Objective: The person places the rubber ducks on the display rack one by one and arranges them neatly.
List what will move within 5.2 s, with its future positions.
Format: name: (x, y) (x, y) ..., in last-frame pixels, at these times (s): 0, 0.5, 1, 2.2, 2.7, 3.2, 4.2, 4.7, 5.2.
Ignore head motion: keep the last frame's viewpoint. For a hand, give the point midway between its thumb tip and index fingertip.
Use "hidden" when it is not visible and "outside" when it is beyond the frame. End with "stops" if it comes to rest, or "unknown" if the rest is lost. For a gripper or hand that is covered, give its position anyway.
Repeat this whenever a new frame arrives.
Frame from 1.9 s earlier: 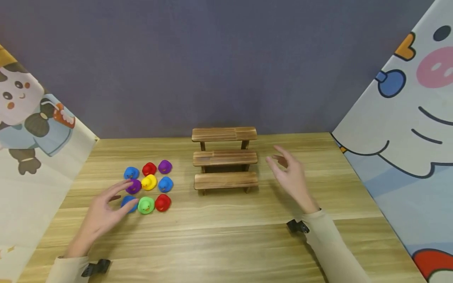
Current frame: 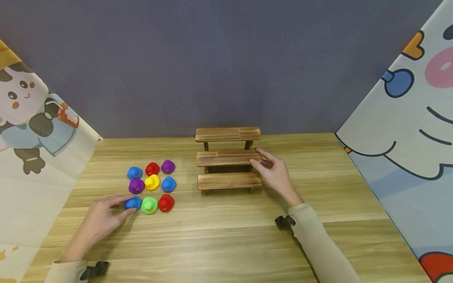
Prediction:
blue rubber duck: (134, 204) (134, 202) (140, 194) (169, 173) (184, 165) (199, 159) (222, 148) (231, 139) (244, 132)
left hand: (135, 205) (135, 203) (141, 195) (170, 175) (187, 167) (201, 161) (226, 149) (236, 139) (251, 128)

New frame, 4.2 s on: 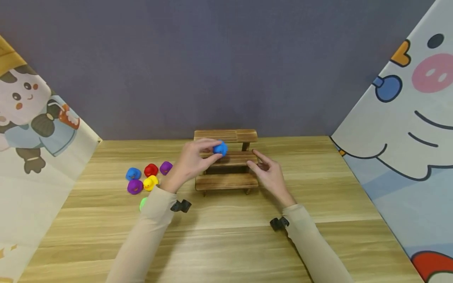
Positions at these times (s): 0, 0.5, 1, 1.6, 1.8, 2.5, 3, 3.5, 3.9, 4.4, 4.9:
blue rubber duck: (220, 149) (229, 141) (241, 133) stops
left hand: (224, 150) (233, 140) (247, 130) (249, 130) (249, 129) (233, 136) (204, 152) (181, 165) (164, 172) (142, 178) (134, 179)

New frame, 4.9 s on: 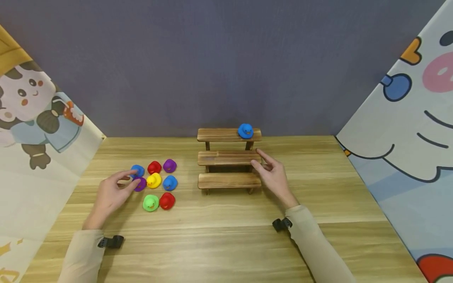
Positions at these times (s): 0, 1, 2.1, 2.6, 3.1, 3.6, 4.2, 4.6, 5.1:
purple rubber duck: (139, 184) (139, 184) (138, 180) (143, 175) (155, 169) (171, 156) (189, 145) (198, 141) (213, 135)
left hand: (137, 177) (139, 182) (135, 177) (142, 173) (153, 168) (171, 155) (191, 144) (200, 139) (217, 130)

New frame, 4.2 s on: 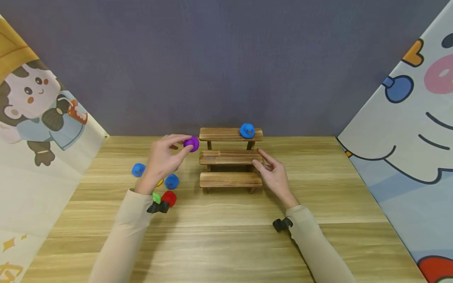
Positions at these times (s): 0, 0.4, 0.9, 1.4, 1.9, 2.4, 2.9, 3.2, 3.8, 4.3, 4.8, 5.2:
purple rubber duck: (191, 144) (200, 140) (215, 135) (227, 132) stops
left hand: (193, 143) (202, 138) (219, 130) (232, 126) (233, 125) (234, 125) (228, 122) (219, 125) (197, 134) (174, 142) (154, 149) (140, 152)

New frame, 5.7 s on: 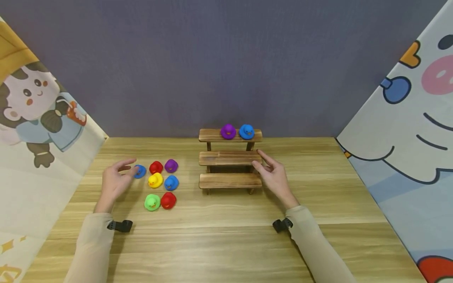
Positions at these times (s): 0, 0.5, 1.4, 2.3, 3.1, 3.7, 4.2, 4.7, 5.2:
blue rubber duck: (139, 171) (139, 172) (139, 167) (153, 155) (173, 146) (192, 137) (203, 133) (210, 132) (214, 132)
left hand: (136, 163) (138, 169) (137, 164) (151, 151) (171, 145) (192, 135) (204, 129) (212, 127) (217, 126)

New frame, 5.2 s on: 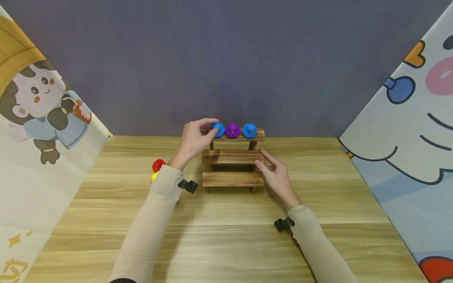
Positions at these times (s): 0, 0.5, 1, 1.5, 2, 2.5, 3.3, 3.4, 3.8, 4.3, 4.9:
left hand: (220, 125) (220, 125) (217, 126) (203, 133) (193, 143) (182, 155) (162, 182) (161, 186) (157, 193) (156, 203) (153, 199)

